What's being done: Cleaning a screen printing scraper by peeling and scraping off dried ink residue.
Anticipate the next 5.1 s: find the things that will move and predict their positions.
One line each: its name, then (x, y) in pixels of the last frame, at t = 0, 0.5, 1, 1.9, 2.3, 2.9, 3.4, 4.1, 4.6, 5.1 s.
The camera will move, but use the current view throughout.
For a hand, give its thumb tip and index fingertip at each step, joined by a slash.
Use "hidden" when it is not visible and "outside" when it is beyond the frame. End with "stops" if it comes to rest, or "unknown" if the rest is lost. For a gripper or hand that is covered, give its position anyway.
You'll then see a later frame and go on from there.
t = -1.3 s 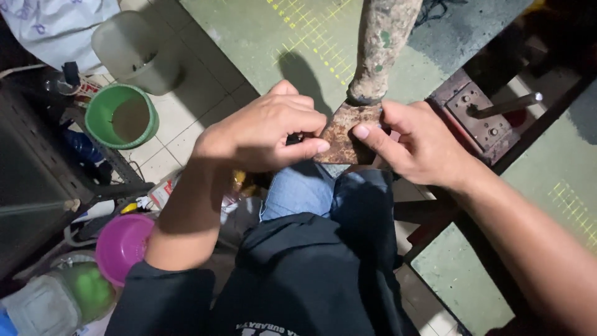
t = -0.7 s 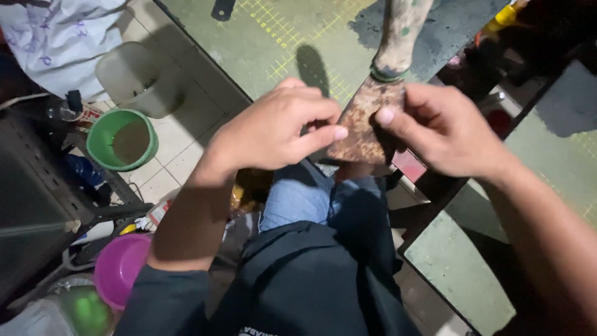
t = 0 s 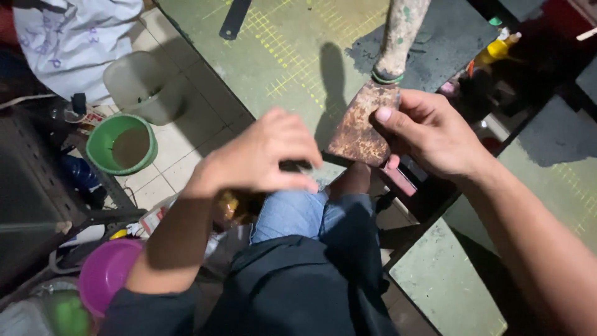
rusty scraper with a paint-stained handle: (388, 72) (392, 85) (407, 75) (406, 57) (362, 77) (338, 110) (332, 118) (376, 70) (362, 72) (384, 84)
left hand: (315, 189)/(320, 171) (313, 183)/(312, 181) (298, 135)/(293, 131) (306, 109)/(307, 96) (325, 135)/(317, 130) (313, 162)/(291, 168) (305, 169)/(289, 172) (333, 182)/(330, 182) (333, 188)/(331, 181) (339, 183)/(331, 185)
right hand: (379, 118)/(365, 121) (380, 124)/(365, 129) (385, 126)/(386, 127) (381, 101)/(386, 105) (350, 121)/(342, 117) (332, 149)/(344, 156) (326, 156)/(333, 164) (371, 112)/(378, 122) (364, 114)/(371, 125) (374, 127)/(374, 131)

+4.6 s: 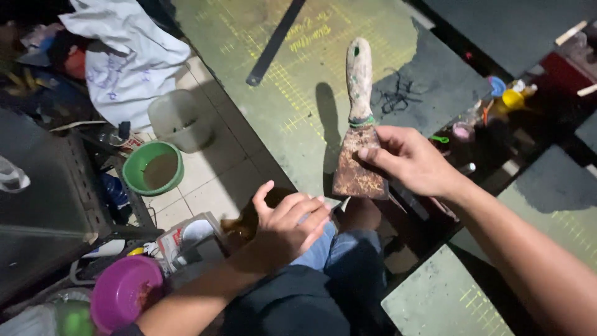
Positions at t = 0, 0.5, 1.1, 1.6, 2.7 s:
rusty scraper with a paint-stained handle: (361, 118) (379, 129) (401, 116) (420, 115) (433, 108)
left hand: (330, 216)/(328, 209) (335, 211)/(328, 213) (338, 185)/(334, 184) (324, 148)/(340, 145) (321, 121)/(324, 116)
right hand: (361, 152)/(367, 162) (370, 165)/(370, 168) (382, 143)/(380, 145) (399, 138)/(399, 143) (404, 126)/(412, 142)

